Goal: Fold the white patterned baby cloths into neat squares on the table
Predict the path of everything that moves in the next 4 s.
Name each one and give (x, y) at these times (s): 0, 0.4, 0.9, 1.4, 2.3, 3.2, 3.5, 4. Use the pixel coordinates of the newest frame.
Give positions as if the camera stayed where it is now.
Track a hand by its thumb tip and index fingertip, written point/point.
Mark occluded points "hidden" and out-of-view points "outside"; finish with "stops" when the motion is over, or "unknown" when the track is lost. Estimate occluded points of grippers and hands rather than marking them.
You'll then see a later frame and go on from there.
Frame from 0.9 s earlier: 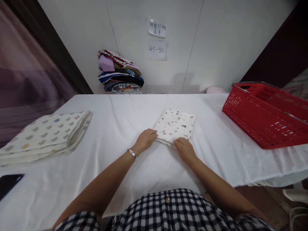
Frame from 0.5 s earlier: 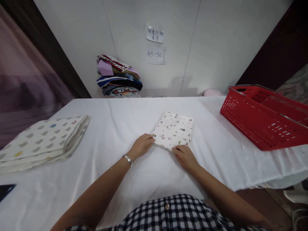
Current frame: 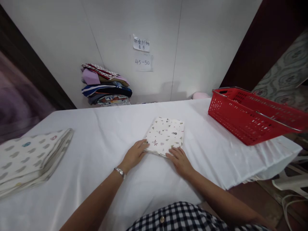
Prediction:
white cloth with small mixed prints: (165, 136) (163, 137) (147, 140) stops
left hand: (145, 151)/(149, 145) (142, 151)/(147, 149) (133, 168)/(139, 163) (138, 164)/(139, 163) (141, 143)/(140, 138) (142, 131)/(138, 126) (142, 131)/(138, 126) (138, 138)/(136, 133)
right hand: (174, 158)/(166, 154) (172, 159)/(164, 155) (165, 154)/(157, 154) (163, 159)/(156, 154) (152, 139)/(150, 133) (150, 128)/(152, 122) (151, 126)/(153, 121) (163, 139)/(162, 133)

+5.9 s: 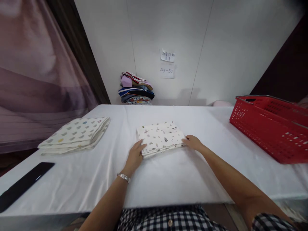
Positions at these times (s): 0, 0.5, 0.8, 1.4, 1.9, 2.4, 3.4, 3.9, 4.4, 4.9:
left hand: (139, 153)/(146, 144) (133, 159)/(141, 152) (139, 138)/(139, 137) (140, 134)/(139, 135) (140, 129)/(139, 132) (140, 129)/(138, 132) (143, 155)/(144, 152) (145, 157)/(148, 154) (143, 155)/(146, 156) (140, 156)/(142, 158)
right hand: (183, 140)/(184, 142) (184, 148)/(185, 139) (170, 145)/(169, 137) (167, 148)/(166, 142) (167, 149)/(166, 142) (167, 148)/(165, 142) (178, 149)/(174, 146) (168, 153)/(165, 151) stops

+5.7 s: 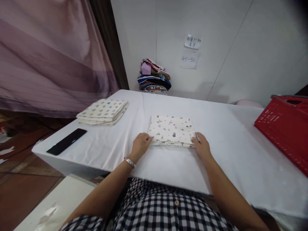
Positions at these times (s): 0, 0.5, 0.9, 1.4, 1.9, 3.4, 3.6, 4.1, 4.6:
white cloth with small mixed prints: (171, 130) (172, 129) (172, 130) (172, 130) (174, 131) (174, 132) (175, 131) (175, 132) (177, 132)
left hand: (152, 138)/(151, 142) (151, 135)/(148, 137) (150, 136)/(147, 141) (152, 138)/(149, 138) (160, 136)/(158, 126) (161, 139)/(161, 132) (163, 140)/(163, 134) (169, 148)/(172, 137) (165, 148)/(171, 136)
right hand: (194, 137)/(194, 132) (193, 138)/(194, 133) (193, 138)/(194, 133) (195, 138)/(197, 131) (193, 135)/(191, 129) (197, 139)/(200, 134) (198, 136)/(199, 133) (201, 136)/(202, 129) (208, 133)/(205, 133)

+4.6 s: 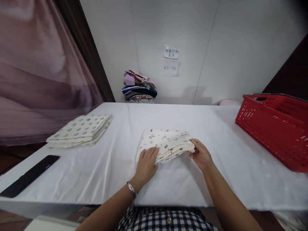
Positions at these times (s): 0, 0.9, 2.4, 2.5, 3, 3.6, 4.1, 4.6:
white cloth with small mixed prints: (164, 144) (165, 135) (168, 140) stops
left hand: (153, 163)/(159, 149) (153, 144)/(153, 143) (155, 151)/(149, 143) (154, 151)/(149, 143) (151, 148)/(150, 149) (154, 153)/(150, 156) (150, 152)/(147, 157) (153, 148)/(148, 154)
right hand: (193, 141)/(190, 141) (162, 126)/(162, 121) (190, 158)/(183, 149) (191, 158)/(185, 149) (178, 157)/(175, 148) (175, 161)/(171, 155) stops

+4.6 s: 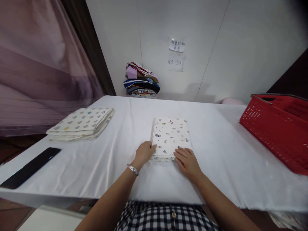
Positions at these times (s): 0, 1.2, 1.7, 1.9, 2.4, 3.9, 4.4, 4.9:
left hand: (156, 145)/(151, 151) (157, 131)/(155, 134) (158, 124)/(156, 127) (157, 124)/(156, 127) (158, 121)/(155, 123) (163, 125)/(161, 120) (187, 172)/(197, 164) (144, 148)/(154, 147)
right hand: (178, 159)/(173, 154) (176, 161)/(170, 155) (176, 160)/(170, 155) (176, 159)/(170, 154) (175, 159)/(170, 154) (179, 124)/(179, 121) (190, 128)/(191, 128) (192, 140)/(192, 135)

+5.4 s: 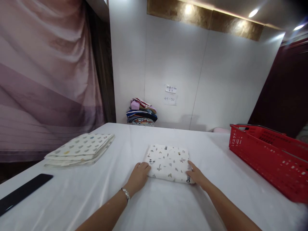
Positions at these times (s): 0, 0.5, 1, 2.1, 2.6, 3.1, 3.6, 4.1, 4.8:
white cloth with small mixed prints: (168, 163) (167, 166) (167, 166) (168, 167) (167, 168) (167, 170) (165, 169) (170, 170) (167, 168)
left hand: (144, 175)/(151, 172) (151, 182)/(154, 175) (157, 168)/(156, 165) (152, 154)/(149, 152) (152, 148)/(150, 147) (152, 146)/(151, 148) (152, 146)/(152, 146) (163, 152)/(162, 148) (152, 149)/(149, 148)
right hand: (187, 170)/(189, 161) (175, 175)/(174, 165) (177, 174)/(177, 168) (183, 159)/(184, 152) (183, 152)/(184, 148) (182, 151)/(181, 152) (169, 155)/(169, 150) (178, 154)/(179, 150) (186, 166)/(190, 159)

